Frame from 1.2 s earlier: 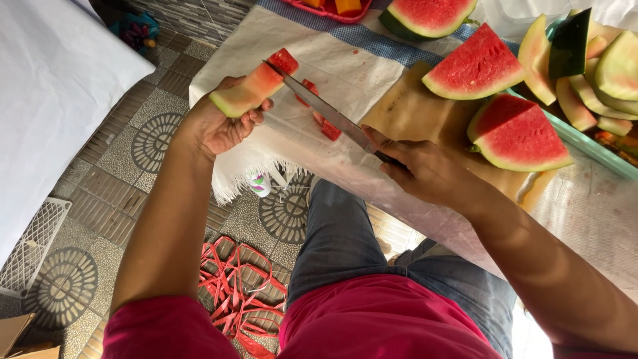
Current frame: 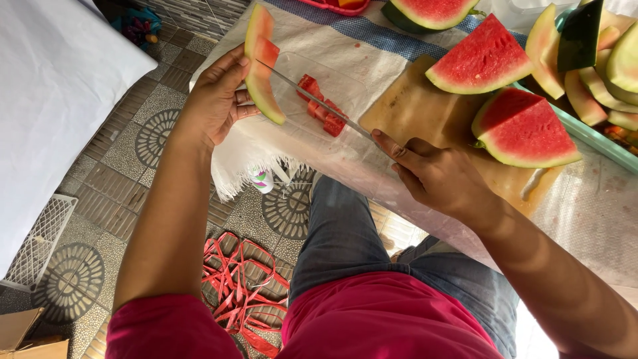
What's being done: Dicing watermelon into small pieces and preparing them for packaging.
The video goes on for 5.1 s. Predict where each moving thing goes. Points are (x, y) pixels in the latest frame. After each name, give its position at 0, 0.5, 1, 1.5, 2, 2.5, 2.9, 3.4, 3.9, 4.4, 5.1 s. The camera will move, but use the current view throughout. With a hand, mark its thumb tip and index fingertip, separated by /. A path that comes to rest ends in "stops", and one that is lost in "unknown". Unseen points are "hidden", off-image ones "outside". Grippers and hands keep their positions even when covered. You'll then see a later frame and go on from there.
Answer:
large black-handled kitchen knife: (334, 112) (329, 111) (368, 113) (355, 126) (420, 118) outside outside outside outside outside (607, 191)
thin watermelon rind slice: (257, 66) (268, 78) (262, 82) (272, 76) (293, 39) outside outside outside stops
left hand: (248, 61)/(255, 48) (254, 64)/(270, 79) (258, 68)/(259, 65) (267, 64)/(268, 60) (282, 30)/(286, 24) outside outside unknown
right hand: (399, 164)/(378, 133) (394, 158)/(364, 129) (411, 174)/(400, 136) (399, 180)/(385, 139) (452, 183)/(450, 137) outside outside outside (635, 217)/outside (614, 218)/outside (626, 249)/(630, 205)

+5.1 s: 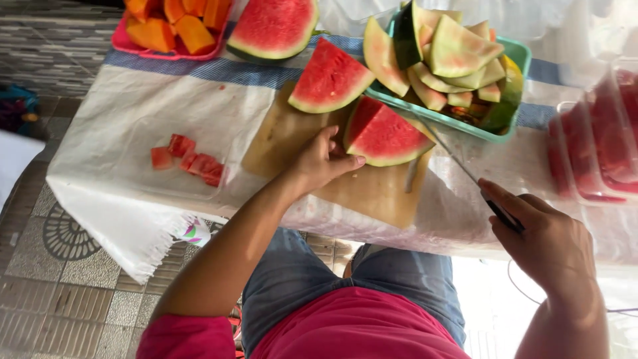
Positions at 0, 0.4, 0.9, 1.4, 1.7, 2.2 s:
large black-handled kitchen knife: (467, 172) (444, 197) (404, 156) (409, 182) (405, 179) (402, 175)
thick watermelon wedge: (384, 135) (366, 158) (363, 162) (361, 162) stops
left hand: (361, 161)/(340, 131) (362, 186)/(334, 146) (359, 199)/(325, 150) (361, 199)/(324, 152) (358, 198)/(329, 156) (348, 192)/(307, 129)
right hand: (496, 218)/(485, 180) (471, 227)/(455, 196) (449, 219)/(453, 189) (455, 236)/(465, 215) (456, 233)/(472, 221) (455, 223)/(459, 207)

